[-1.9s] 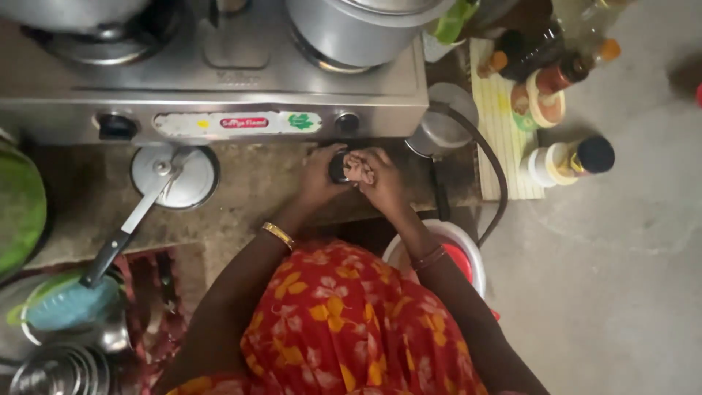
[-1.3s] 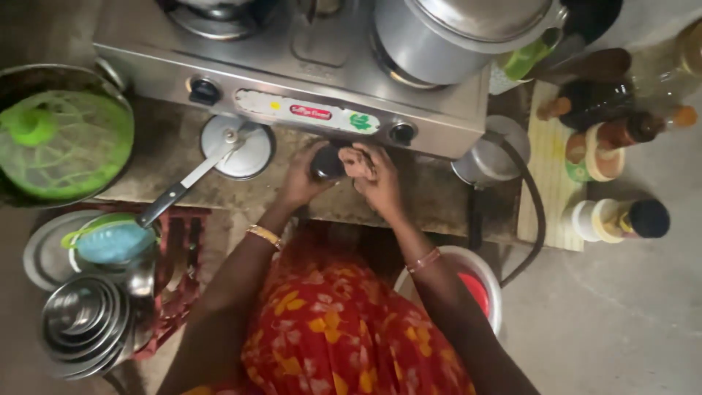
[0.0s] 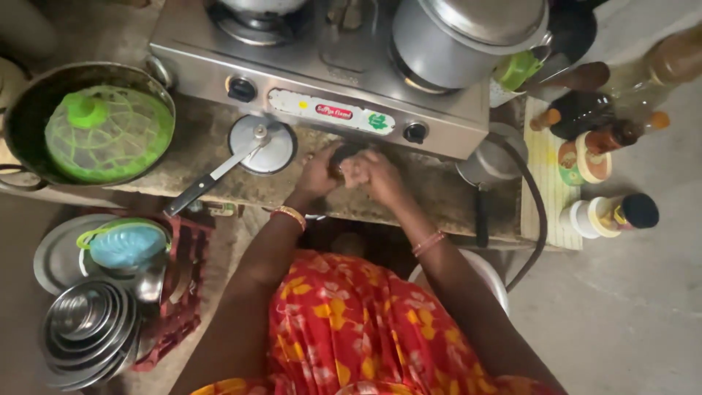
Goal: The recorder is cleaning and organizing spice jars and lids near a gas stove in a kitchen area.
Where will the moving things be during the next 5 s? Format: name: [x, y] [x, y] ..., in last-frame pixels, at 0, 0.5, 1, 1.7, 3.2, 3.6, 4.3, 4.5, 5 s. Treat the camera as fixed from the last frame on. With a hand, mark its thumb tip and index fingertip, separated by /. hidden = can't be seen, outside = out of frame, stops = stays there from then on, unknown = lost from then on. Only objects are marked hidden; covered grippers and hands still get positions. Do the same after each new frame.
glass jar of turmeric: [341, 163] hidden hidden [390, 148] [359, 79] [359, 79] [366, 73] [362, 72] [349, 75]
black jar lid: [344, 157] [349, 176] [356, 163] [395, 141] [366, 57] [366, 57] [369, 57] [363, 52] [360, 61]
pink cloth: [353, 170] [326, 179] [329, 158] [369, 132] [308, 144] [407, 150] [380, 123] [394, 135] [394, 133]
left hand: [348, 178]/[340, 141] [327, 169]/[330, 165] [345, 163]/[344, 144] [363, 151]/[366, 118] [271, 122]/[299, 124] [354, 125]/[356, 85] [367, 90]/[372, 38] [371, 89]/[353, 38] [364, 99]/[357, 54]
right hand: [363, 176]/[354, 159] [340, 193]/[331, 158] [347, 178]/[352, 145] [372, 160]/[389, 109] [381, 162]/[368, 163] [414, 117]/[420, 95] [379, 105]/[382, 79] [396, 80]/[410, 56] [354, 75]/[367, 26]

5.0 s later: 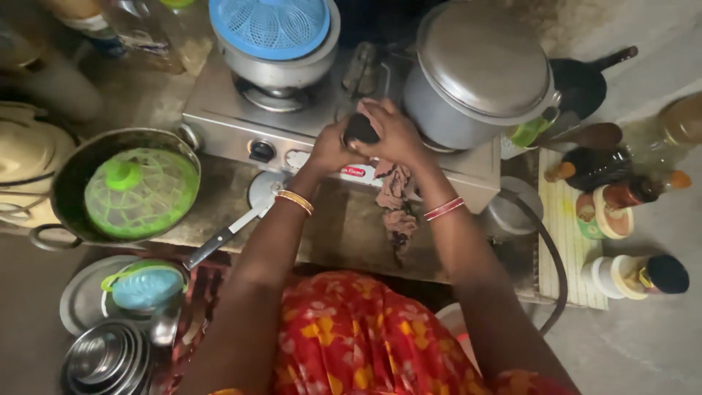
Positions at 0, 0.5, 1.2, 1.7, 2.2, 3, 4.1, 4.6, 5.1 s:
glass jar of turmeric: [353, 138] [342, 132] [340, 130] [339, 133] [341, 137] [339, 133] [339, 151] [349, 160] [343, 144]
black jar lid: [362, 128] [378, 133] [371, 133] stops
pink cloth: [395, 192] [393, 197] [364, 175] [386, 172] [380, 188] [357, 186] [362, 197] [372, 200] [362, 206]
left hand: [367, 159]/[361, 120] [350, 154]/[342, 110] [346, 152]/[341, 114] [340, 158]/[338, 112] [339, 160]/[340, 115] [356, 160]/[351, 116] [352, 182]/[345, 127] [361, 189]/[356, 130] [344, 158]/[342, 119]
right hand: [356, 141]/[369, 98] [372, 146]/[391, 115] [364, 132]/[365, 128] [405, 125]/[401, 120] [388, 146]/[389, 133] [372, 133]/[371, 120] [378, 142]/[370, 136] [388, 151]/[373, 142] [366, 158]/[357, 145]

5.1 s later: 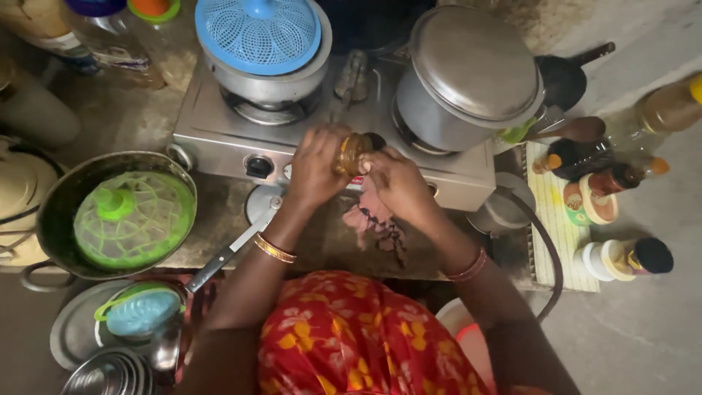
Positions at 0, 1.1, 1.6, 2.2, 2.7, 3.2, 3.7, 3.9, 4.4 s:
glass jar of turmeric: [351, 155] [342, 139] [341, 129] [336, 122] [304, 116] [314, 129] [337, 156] [350, 171] [354, 178]
pink cloth: [373, 214] [372, 200] [357, 189] [352, 186] [359, 181] [345, 205] [380, 202] stops
left hand: [351, 168]/[349, 130] [355, 161]/[347, 110] [345, 143]/[338, 97] [343, 123]/[345, 97] [327, 126]/[296, 93] [336, 140]/[310, 103] [352, 179]/[339, 128] [357, 201]/[357, 147] [356, 212]/[361, 155]
right hand: [374, 167]/[365, 155] [366, 139]/[361, 134] [360, 133]/[358, 123] [353, 133]/[349, 128] [382, 138]/[364, 129] [337, 199]/[334, 187] [386, 173]/[381, 169] [389, 161]/[370, 148] [386, 169]/[369, 166]

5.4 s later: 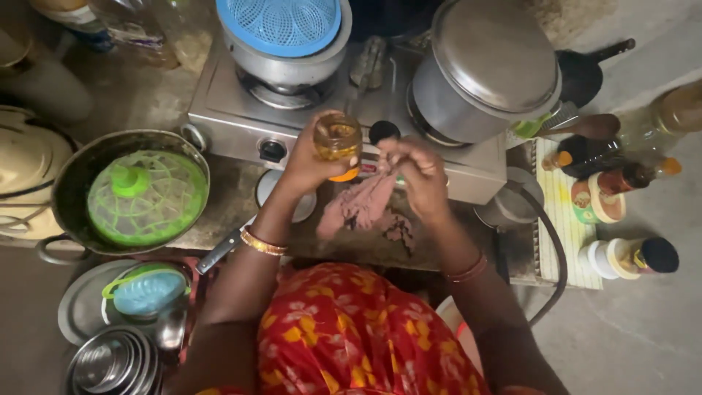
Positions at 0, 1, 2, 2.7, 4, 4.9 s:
glass jar of turmeric: [339, 145] [342, 150] [362, 144] [364, 157] [340, 139] [342, 134]
pink cloth: [365, 202] [364, 204] [367, 200] [382, 189] [366, 177] [369, 192]
left hand: [354, 169]/[343, 121] [355, 172]/[346, 125] [363, 149]/[363, 105] [369, 189]/[371, 129] [356, 162]/[347, 105] [360, 162]/[347, 116]
right hand: [391, 162]/[382, 158] [376, 154]/[368, 145] [388, 133]/[383, 122] [381, 117]/[403, 77] [394, 138]/[376, 124] [386, 151]/[381, 147]

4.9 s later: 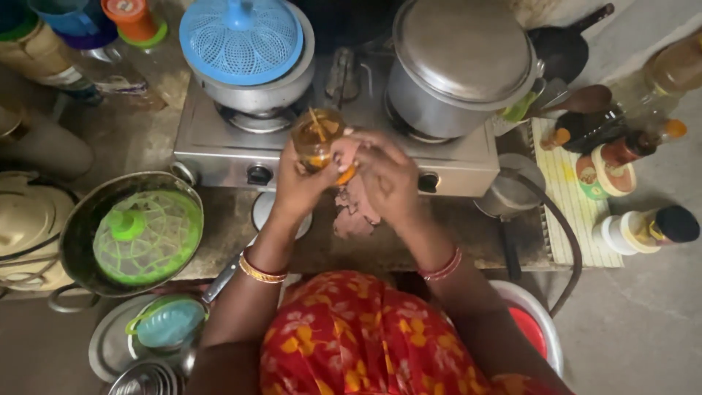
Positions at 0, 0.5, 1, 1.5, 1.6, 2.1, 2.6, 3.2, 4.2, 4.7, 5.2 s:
glass jar of turmeric: [322, 144] [323, 154] [327, 145] [326, 161] [319, 154] [319, 157] [326, 152] [321, 162] [331, 181] [324, 172] [332, 169]
pink cloth: [354, 197] [353, 197] [354, 198] [353, 209] [345, 213] [349, 212] [353, 208] [349, 214] [362, 212] [370, 210] [370, 211]
left hand: [343, 170]/[326, 126] [342, 177]/[328, 131] [341, 164]/[318, 120] [350, 192]/[326, 133] [348, 187]/[320, 132] [348, 186]/[326, 135] [343, 176]/[316, 122] [348, 193]/[324, 136] [345, 215]/[333, 144] [337, 191]/[319, 123] [355, 200]/[335, 131]
right hand: [366, 156]/[359, 152] [366, 158]/[358, 151] [371, 146]/[366, 134] [372, 155]/[364, 145] [362, 174]/[352, 165] [363, 174]/[354, 164] [369, 169]/[363, 156] [359, 182]/[354, 174] [375, 158]/[368, 148] [390, 161]/[402, 142] [374, 170]/[368, 162]

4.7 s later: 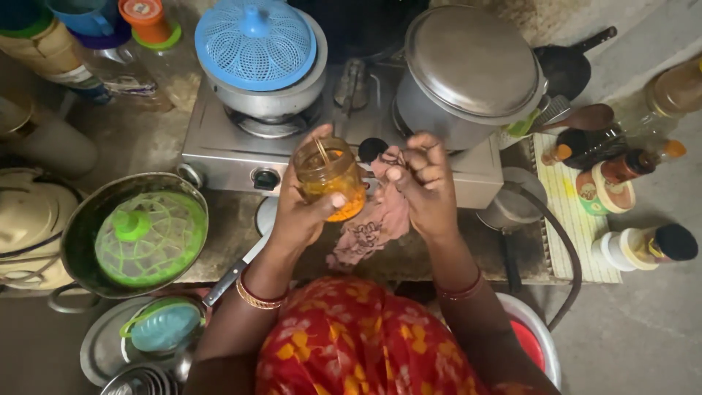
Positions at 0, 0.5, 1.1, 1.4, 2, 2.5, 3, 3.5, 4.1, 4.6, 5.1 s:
pink cloth: [374, 216] [375, 217] [368, 222] [364, 230] [366, 230] [367, 229] [365, 232] stops
left hand: [343, 196]/[326, 129] [360, 205]/[342, 137] [358, 207]/[338, 137] [355, 207]/[331, 134] [356, 208]/[333, 139] [352, 209]/[334, 140] [361, 205]/[332, 141] [359, 212]/[334, 140] [360, 207]/[332, 138] [361, 204]/[337, 140] [349, 209]/[340, 146]
right hand: [395, 169]/[407, 150] [379, 177]/[374, 168] [377, 184]/[367, 174] [358, 193]/[350, 185] [364, 191]/[357, 185] [376, 177]/[367, 166] [370, 186]/[360, 180] [349, 216]/[349, 203] [360, 196]/[356, 188] [379, 172]/[373, 169] [357, 200]/[350, 192]

